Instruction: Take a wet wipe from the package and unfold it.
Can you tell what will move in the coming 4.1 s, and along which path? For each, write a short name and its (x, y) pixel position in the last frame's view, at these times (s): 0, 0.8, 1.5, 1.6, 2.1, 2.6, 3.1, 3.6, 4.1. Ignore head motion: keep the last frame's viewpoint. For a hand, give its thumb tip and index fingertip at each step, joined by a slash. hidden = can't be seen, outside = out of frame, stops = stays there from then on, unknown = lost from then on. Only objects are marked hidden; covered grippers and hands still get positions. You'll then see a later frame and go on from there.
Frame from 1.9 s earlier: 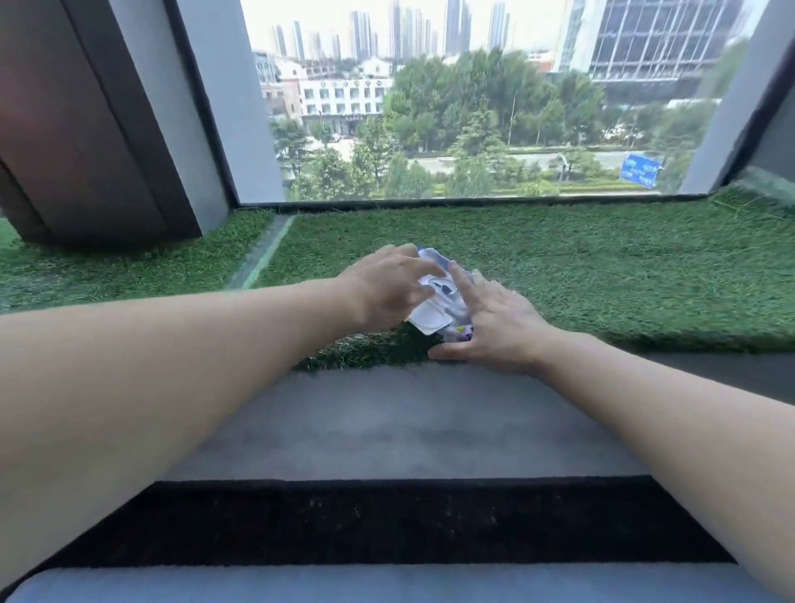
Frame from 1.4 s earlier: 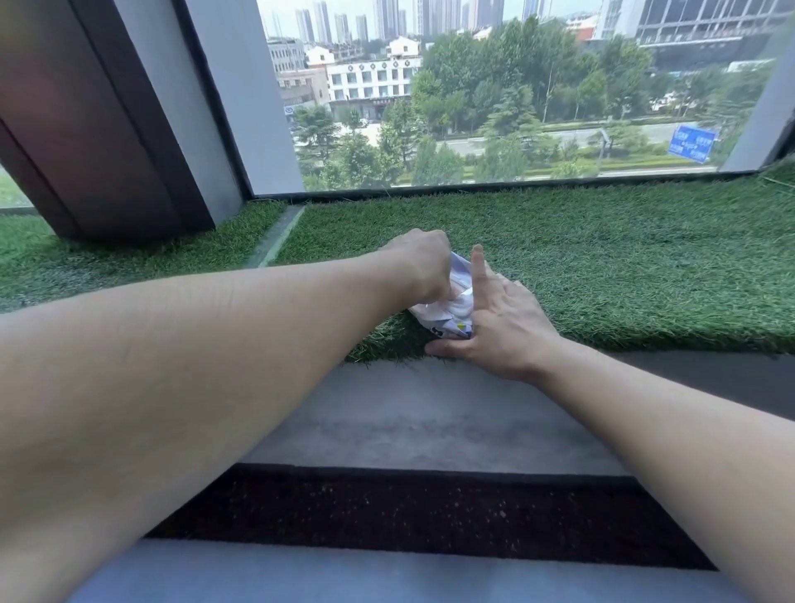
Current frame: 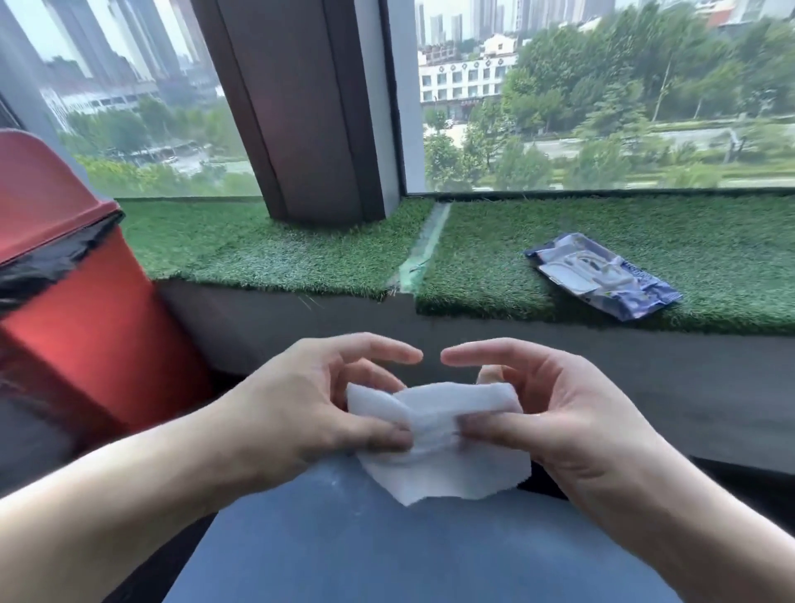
white wet wipe: (443, 441) (261, 459) (267, 410) (291, 391) (298, 413) (291, 392) (252, 335) (271, 342) (349, 384)
left hand: (416, 453)/(424, 376) (229, 469)/(284, 433) (195, 352)/(255, 368) (201, 350)/(272, 364) (266, 405)/(288, 356) (243, 327)/(249, 349) (137, 315)/(93, 301) (163, 330)/(129, 336) (278, 359)/(296, 355)
right hand: (463, 434)/(446, 369) (221, 489)/(236, 359) (291, 426)/(263, 256) (297, 417)/(367, 226) (303, 433)/(352, 326) (349, 376)/(331, 354) (409, 314)/(349, 282) (459, 323)/(373, 330) (393, 399)/(391, 364)

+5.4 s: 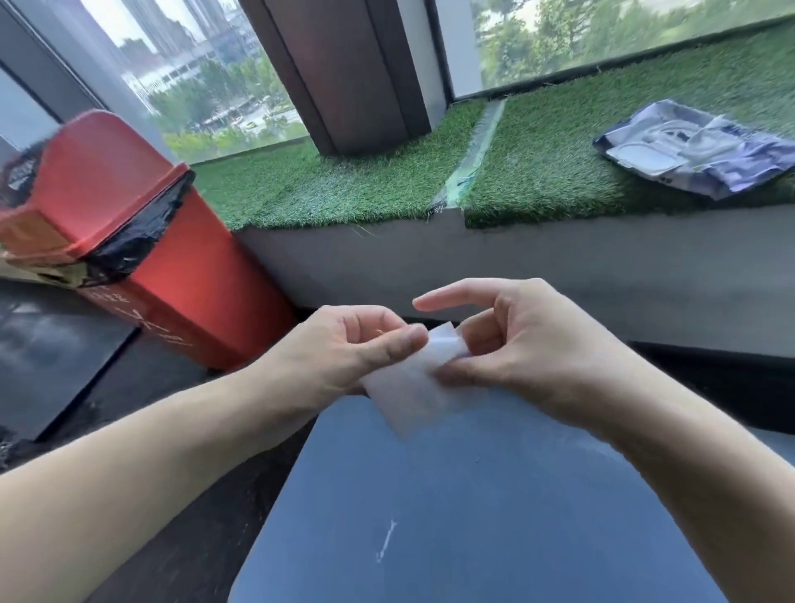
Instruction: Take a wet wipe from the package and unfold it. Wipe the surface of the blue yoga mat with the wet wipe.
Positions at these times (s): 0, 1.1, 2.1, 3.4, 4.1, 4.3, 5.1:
white wet wipe: (416, 379) (288, 350) (364, 363) (315, 346) (337, 389) (345, 383) (342, 404)
left hand: (433, 351)/(417, 354) (282, 345)/(296, 345) (352, 377)/(367, 371) (302, 336)/(309, 329) (325, 394)/(335, 387) (341, 391)/(347, 384) (329, 410)/(339, 406)
right hand: (442, 373)/(414, 312) (257, 389)/(292, 333) (346, 439)/(369, 372) (332, 496)/(349, 421) (324, 458)/(350, 390) (329, 463)/(354, 393) (328, 469)/(352, 397)

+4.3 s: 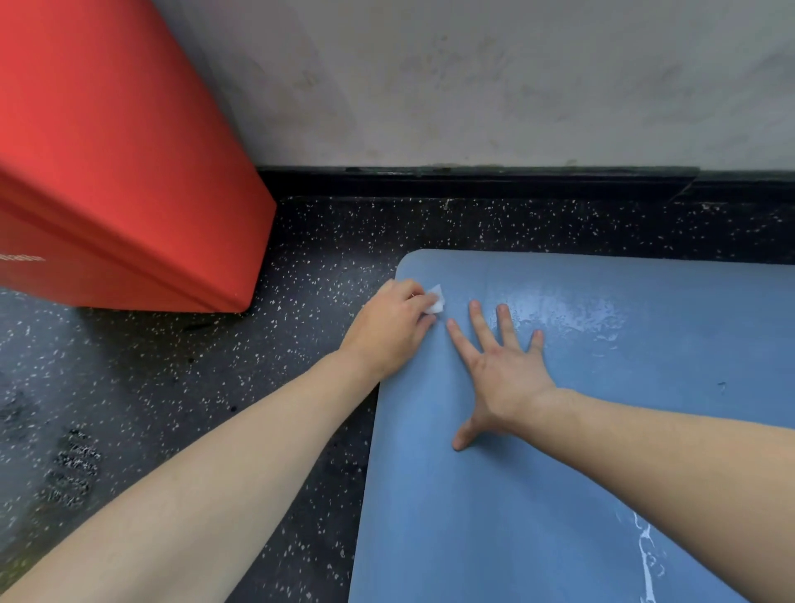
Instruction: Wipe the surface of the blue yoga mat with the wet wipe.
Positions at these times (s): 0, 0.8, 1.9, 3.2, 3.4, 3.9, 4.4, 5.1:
white wet wipe: (431, 300) (433, 337) outside (473, 265) (477, 357) (466, 356) (456, 501) outside
left hand: (428, 315)/(434, 301) (411, 352)/(427, 341) outside (449, 266)/(464, 264) (448, 354)/(467, 351) (438, 350)/(456, 345) (427, 507)/(446, 498) outside
right hand: (453, 447)/(454, 314) (459, 459)/(457, 323) outside/(445, 472) (526, 444)/(522, 310) (525, 446)/(520, 312) (492, 571)/(504, 406) outside/(496, 454) outside/(508, 468)

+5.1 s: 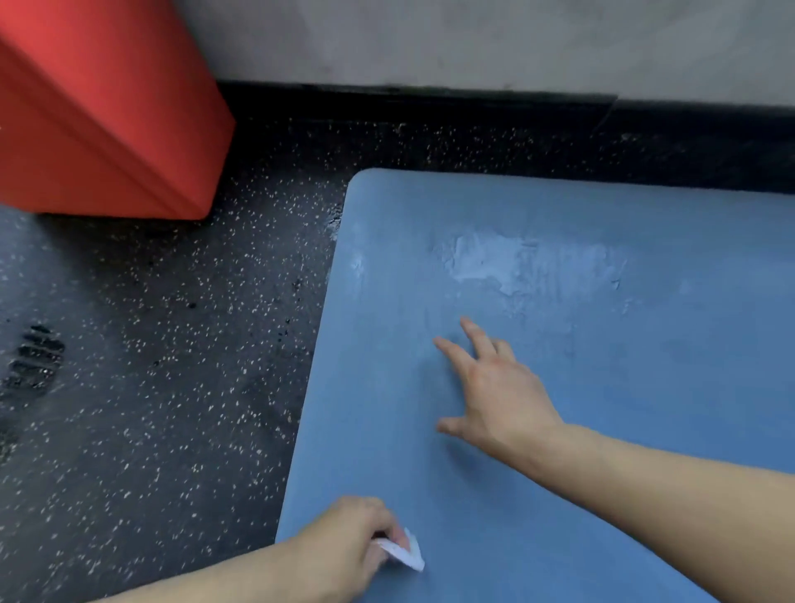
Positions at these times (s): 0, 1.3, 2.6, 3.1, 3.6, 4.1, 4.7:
white wet wipe: (404, 551) (448, 281) hidden (478, 177) (488, 205) (478, 194) (488, 256)
left hand: (396, 541)/(406, 553) (429, 283)/(439, 280) (495, 462)/(492, 422) (461, 186)/(472, 186) (477, 206)/(485, 205) (463, 198)/(472, 195) (465, 262)/(477, 258)
right hand: (429, 428)/(432, 327) (454, 435)/(476, 308) (535, 502)/(476, 424) (493, 324)/(529, 222) (493, 326)/(524, 224) (495, 328)/(524, 225) (502, 432)/(527, 303)

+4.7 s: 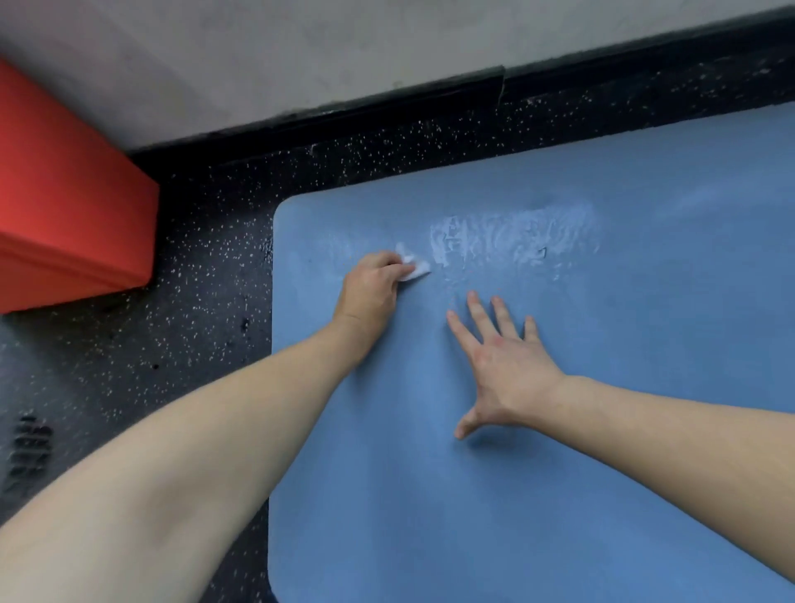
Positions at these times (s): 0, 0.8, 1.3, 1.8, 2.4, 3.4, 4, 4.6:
white wet wipe: (412, 266) (469, 577) (413, 261) (464, 255) (485, 336) (537, 559) (504, 295) (530, 264)
left hand: (391, 278)/(405, 270) (451, 581)/(466, 575) (395, 272)/(410, 260) (450, 263)/(465, 260) (477, 349)/(489, 346) (523, 567)/(538, 551) (486, 301)/(504, 274) (523, 266)/(521, 271)
right hand: (451, 437)/(453, 304) (494, 583)/(464, 431) (505, 319)/(479, 202) (513, 319)/(482, 206) (543, 440)/(511, 303) (601, 583)/(544, 424) (575, 305)/(577, 189) (572, 305)/(572, 191)

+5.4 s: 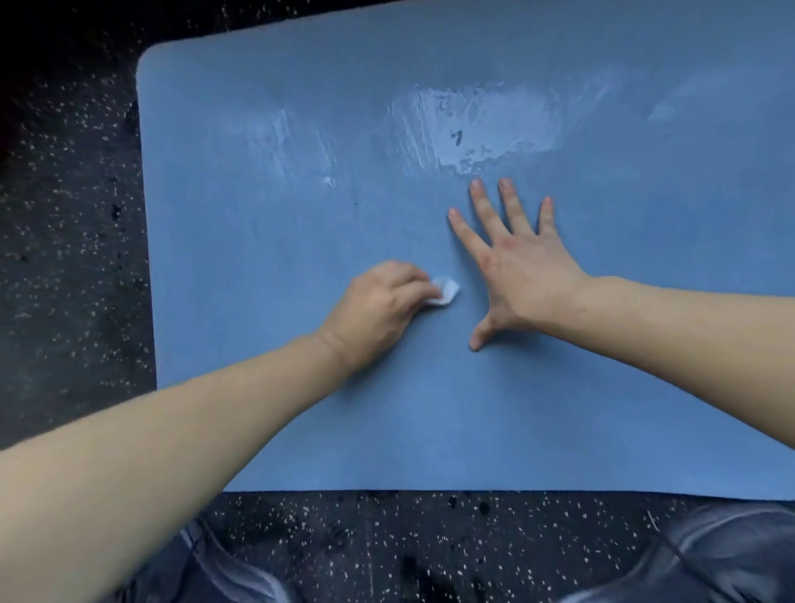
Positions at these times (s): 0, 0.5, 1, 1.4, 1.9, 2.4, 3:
white wet wipe: (442, 292) (421, 288) (450, 253) outside (494, 293) (461, 118) (514, 380)
left hand: (427, 294)/(434, 291) (400, 290)/(409, 284) (434, 256)/(446, 251) outside/(448, 6) (467, 298)/(490, 294) (461, 117)/(458, 124) (496, 369)/(505, 371)
right hand: (464, 352)/(456, 202) (519, 497)/(491, 339) (499, 243)/(505, 86) (506, 199)/(514, 39) (503, 201)/(512, 40) (505, 204)/(514, 48) (486, 248)/(474, 238)

